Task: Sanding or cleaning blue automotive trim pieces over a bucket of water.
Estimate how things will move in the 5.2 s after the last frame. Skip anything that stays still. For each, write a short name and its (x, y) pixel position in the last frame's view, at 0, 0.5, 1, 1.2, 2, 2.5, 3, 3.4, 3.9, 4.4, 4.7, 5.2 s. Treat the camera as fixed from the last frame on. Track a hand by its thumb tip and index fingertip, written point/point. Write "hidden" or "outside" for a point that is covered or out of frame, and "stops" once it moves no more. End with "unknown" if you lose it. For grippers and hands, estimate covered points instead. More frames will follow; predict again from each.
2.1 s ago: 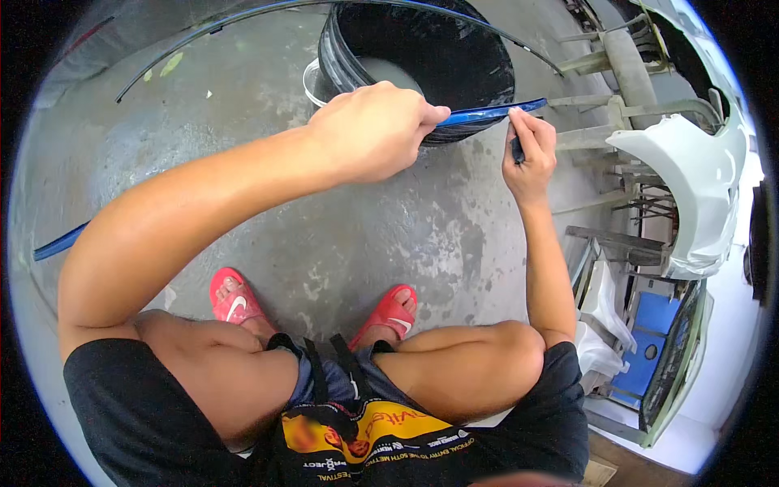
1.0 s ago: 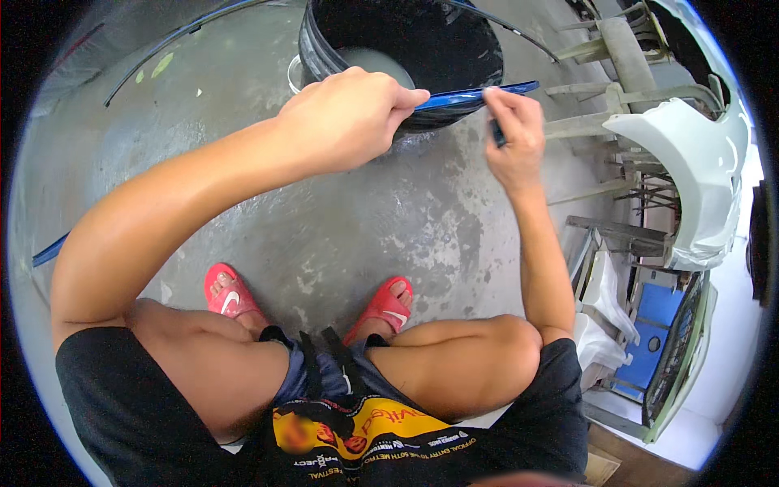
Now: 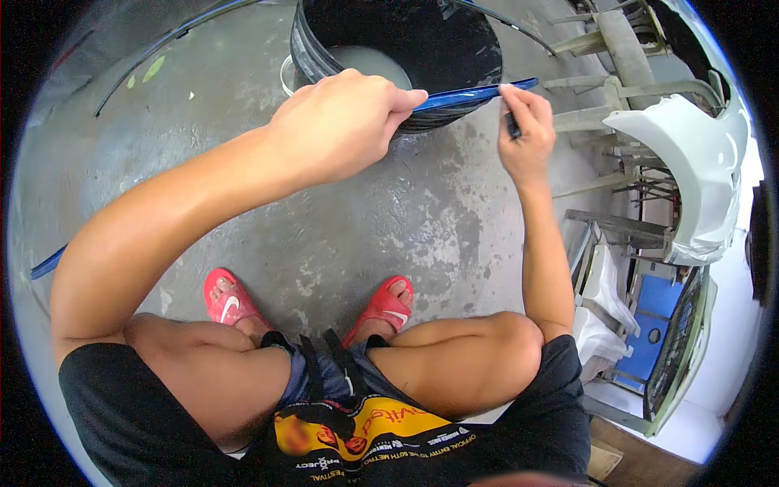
wide glossy blue trim strip: (435, 100) (431, 101) (425, 103) (424, 104) (429, 99) (431, 95) (450, 100) (434, 105) stops
small black-handled scraper tool: (511, 124) (501, 130) (538, 111) (539, 103) (476, 143) (493, 134) (494, 131) (468, 142) (476, 144) (509, 125) (510, 125) (482, 135)
left hand: (393, 113)/(409, 107) (393, 111)/(407, 104) (393, 115)/(406, 100) (396, 116)/(408, 107) (393, 114)/(407, 99) (384, 124)/(404, 97) (395, 131)/(422, 100) (394, 127)/(417, 102) (394, 123)/(414, 105) (396, 120)/(419, 98) stops
right hand: (498, 112)/(501, 79) (502, 116)/(499, 86) (531, 98)/(531, 81) (533, 91)/(533, 77) (467, 125)/(464, 95) (485, 119)/(483, 84) (489, 117)/(487, 90) (468, 119)/(461, 96) (468, 128)/(459, 99) (496, 112)/(495, 81) (496, 115)/(495, 82) (475, 111)/(464, 93)

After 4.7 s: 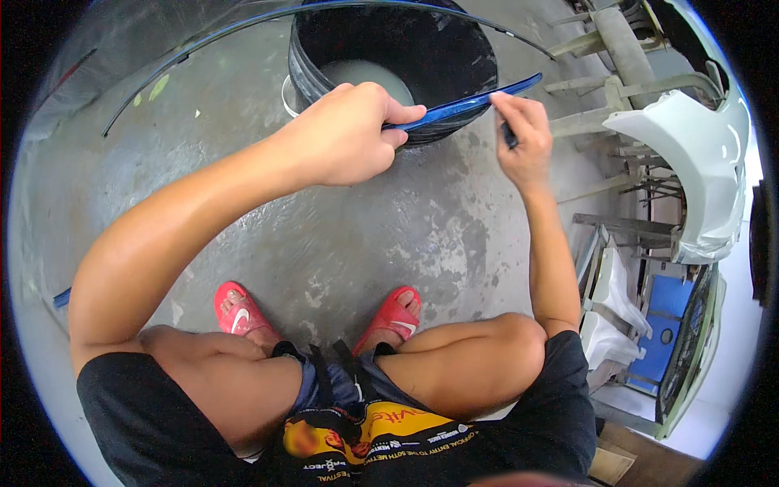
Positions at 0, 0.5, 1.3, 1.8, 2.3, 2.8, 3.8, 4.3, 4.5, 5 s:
wide glossy blue trim strip: (432, 114) (431, 114) (432, 113) (432, 114) (410, 121) (429, 115) stops
small black-handled scraper tool: (509, 134) (480, 146) (485, 150) (494, 140) (450, 162) (474, 148) (511, 133) (498, 139) (524, 119) (493, 144)
right hand: (494, 124)/(491, 91) (473, 122)/(461, 105) (473, 132)/(465, 108) (472, 119)/(463, 97) (442, 140)/(432, 122) (453, 128)/(445, 109) (496, 111)/(493, 90) (490, 118)/(482, 100) (505, 106)/(503, 89) (483, 120)/(476, 101)

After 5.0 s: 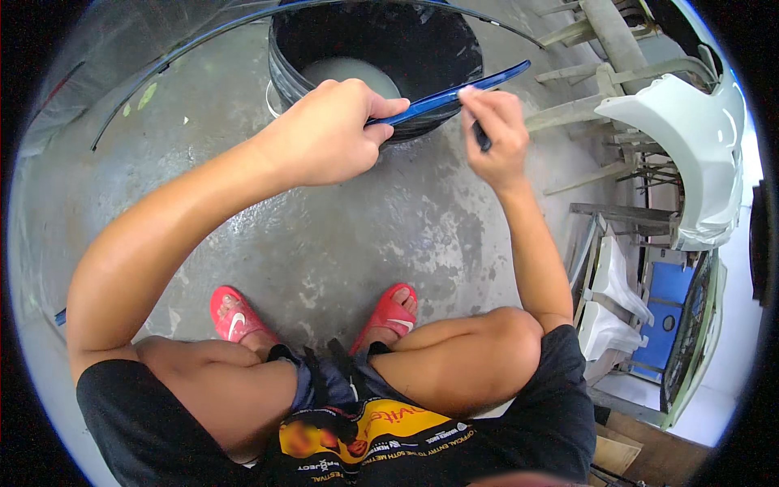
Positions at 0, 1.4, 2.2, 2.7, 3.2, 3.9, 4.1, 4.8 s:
wide glossy blue trim strip: (416, 107) (372, 123) (426, 98) (418, 102) (409, 95) (422, 101) stops
small black-handled scraper tool: (481, 135) (474, 131) (505, 116) (502, 119) (495, 113) (493, 125) (479, 128) (470, 136)
left hand: (384, 127)/(404, 102) (342, 144)/(353, 112) (381, 118)/(389, 112) (394, 116)/(394, 104) (394, 106)/(393, 97) (406, 116)/(399, 105) stops
right hand: (470, 112)/(462, 92) (457, 107)/(449, 89) (492, 95)/(495, 81) (489, 98)/(492, 83) (483, 94)/(484, 78) (481, 99)/(475, 81) (473, 107)/(467, 86) (461, 116)/(450, 96)

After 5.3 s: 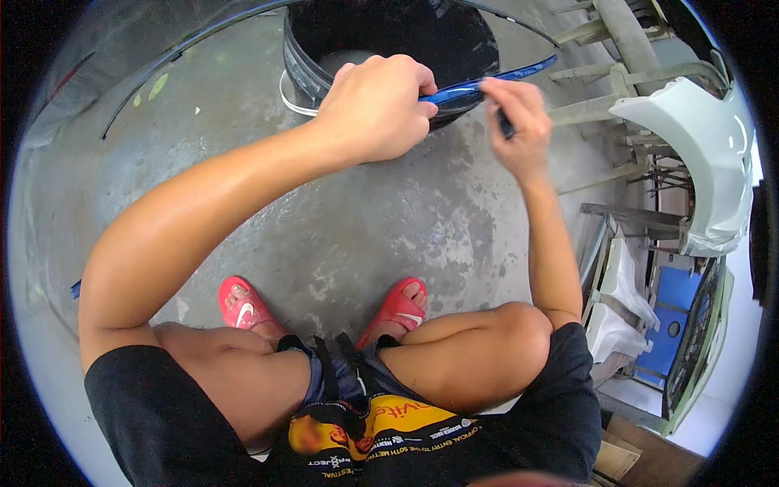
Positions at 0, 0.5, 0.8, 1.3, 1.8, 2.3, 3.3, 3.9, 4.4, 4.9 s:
wide glossy blue trim strip: (441, 95) (443, 95) (442, 95) (433, 96) (441, 95) (432, 95) (438, 94) (439, 93) (442, 90) (422, 97)
small black-handled scraper tool: (504, 123) (507, 119) (513, 120) (470, 138) (498, 123) (468, 139) (484, 130) (537, 99) (498, 125) (491, 115)
left hand: (424, 109)/(421, 101) (427, 106)/(423, 98) (427, 106)/(422, 98) (428, 108)/(422, 94) (425, 107)/(419, 93) (426, 105)/(422, 92) (427, 109)/(424, 95) (424, 109)/(423, 94) (425, 104)/(424, 90) (409, 118)/(409, 85)
right hand: (486, 100)/(482, 77) (493, 99)/(487, 82) (495, 101)/(493, 80) (471, 107)/(457, 91) (471, 110)/(464, 85) (468, 113)/(455, 95) (479, 99)/(471, 84) (525, 81)/(524, 68) (483, 106)/(479, 86) (476, 97)/(471, 76)

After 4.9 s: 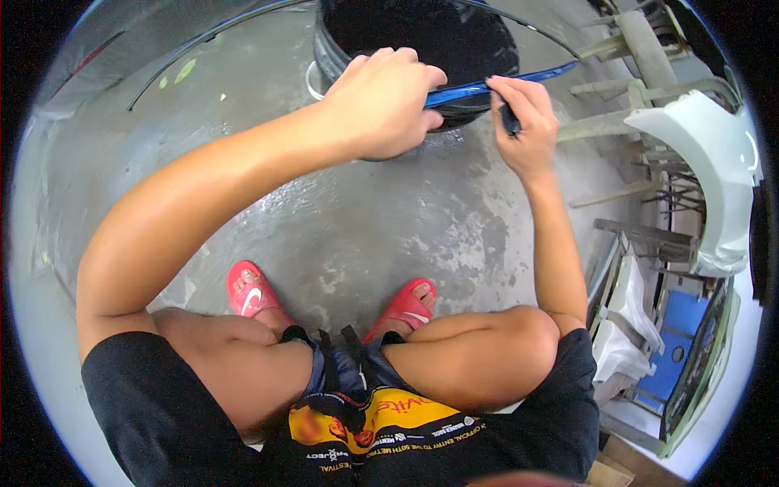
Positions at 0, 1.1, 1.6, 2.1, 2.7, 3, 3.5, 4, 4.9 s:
wide glossy blue trim strip: (443, 96) (418, 90) (431, 87) (437, 87) (456, 94) (459, 92) (413, 95) (411, 94) (405, 96)
small black-handled scraper tool: (509, 118) (517, 120) (512, 123) (521, 122) (499, 130) (517, 118) (512, 121) stops
left hand: (429, 115)/(432, 84) (397, 101)/(397, 85) (411, 96)/(405, 88) (422, 94)/(408, 90) (434, 112)/(427, 103) (445, 117)/(440, 105) (405, 312)/(392, 315) (402, 322)/(389, 317) (405, 325)/(392, 321)
right hand: (494, 100)/(491, 79) (502, 101)/(502, 83) (505, 102)/(502, 84) (504, 104)/(497, 84) (504, 112)/(493, 92) (514, 109)/(508, 88) (508, 109)/(506, 87) stops

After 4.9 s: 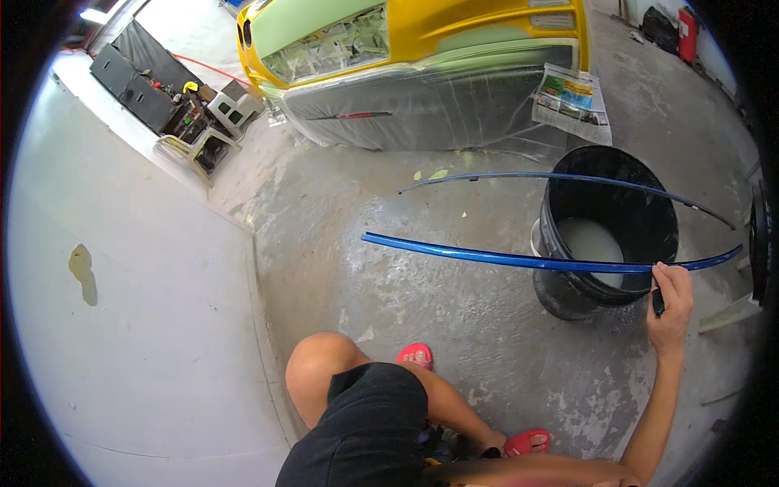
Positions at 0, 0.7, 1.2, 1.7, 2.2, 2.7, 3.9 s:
left hand: (502, 463)/(495, 456) (497, 464)/(493, 457) (496, 463)/(497, 454) (496, 463)/(495, 458) (496, 461)/(491, 455) (494, 459)/(491, 455) (486, 455)/(483, 454)

